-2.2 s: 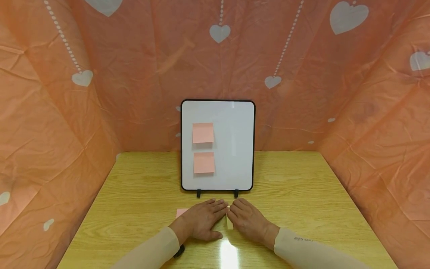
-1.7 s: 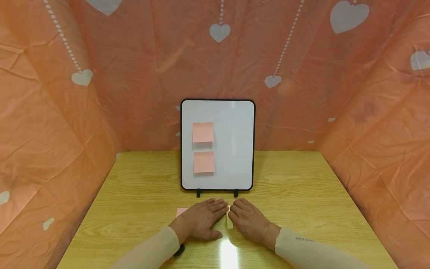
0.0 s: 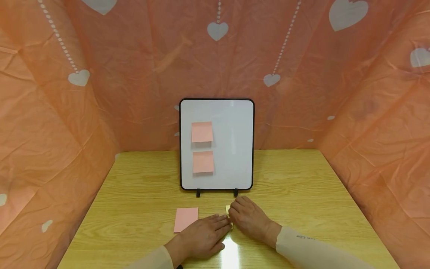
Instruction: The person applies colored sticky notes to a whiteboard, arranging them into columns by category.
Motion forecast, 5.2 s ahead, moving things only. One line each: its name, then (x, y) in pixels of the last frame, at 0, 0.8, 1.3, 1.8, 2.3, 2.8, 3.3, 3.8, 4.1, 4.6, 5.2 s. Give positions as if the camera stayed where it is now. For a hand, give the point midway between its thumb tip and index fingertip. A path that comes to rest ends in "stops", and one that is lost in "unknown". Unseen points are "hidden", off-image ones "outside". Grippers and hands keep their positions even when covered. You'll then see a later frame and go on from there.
narrow yellow sticky note: (228, 211) (230, 202) (236, 174) (240, 144) (236, 132) (235, 129) (234, 129) (234, 130) stops
right hand: (229, 216) (230, 204) (236, 176) (239, 145) (235, 131) (234, 128) (234, 129) (233, 132) (232, 133) (231, 138) (231, 143)

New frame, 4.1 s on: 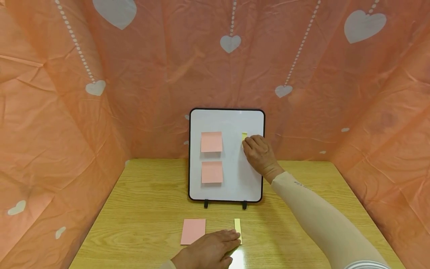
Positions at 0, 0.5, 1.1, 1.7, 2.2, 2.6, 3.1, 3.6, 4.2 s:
left hand: (235, 250) (235, 250) (235, 249) (236, 247) (229, 174) (237, 149) (241, 145) stops
right hand: (243, 142) (241, 147) (241, 153) (240, 154) (241, 155) (241, 157) (241, 158) stops

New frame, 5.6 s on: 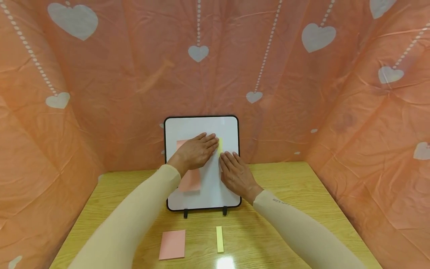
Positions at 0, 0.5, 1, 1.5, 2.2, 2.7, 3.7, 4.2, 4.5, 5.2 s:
left hand: (213, 150) (214, 150) (212, 152) (211, 161) (211, 197) (212, 225) (217, 248) unknown
right hand: (218, 165) (218, 167) (218, 168) (220, 175) (223, 197) (224, 221) (220, 245) (219, 248) (219, 249) (219, 243)

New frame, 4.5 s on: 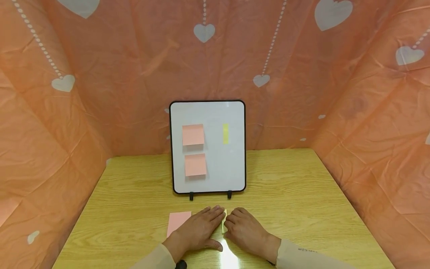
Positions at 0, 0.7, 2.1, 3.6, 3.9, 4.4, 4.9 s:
right hand: (223, 230) (224, 225) (222, 225) (223, 223) (224, 222) stops

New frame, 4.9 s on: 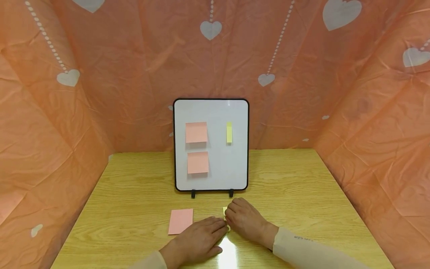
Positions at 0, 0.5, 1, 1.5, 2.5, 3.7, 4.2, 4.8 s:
narrow yellow sticky note: (225, 214) (225, 212) (225, 209) (227, 202) (231, 159) stops
right hand: (226, 218) (225, 211) (225, 209) (226, 204) (229, 160) (228, 160) (227, 163) (225, 172)

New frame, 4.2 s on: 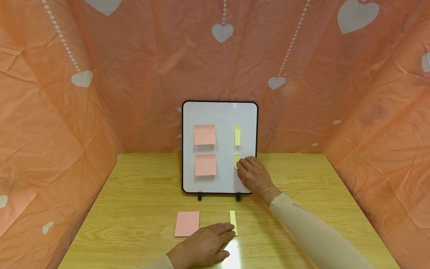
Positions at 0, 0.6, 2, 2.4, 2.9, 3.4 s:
left hand: (230, 243) (230, 243) (233, 170) (235, 168) unknown
right hand: (235, 166) (233, 175) (234, 180) stops

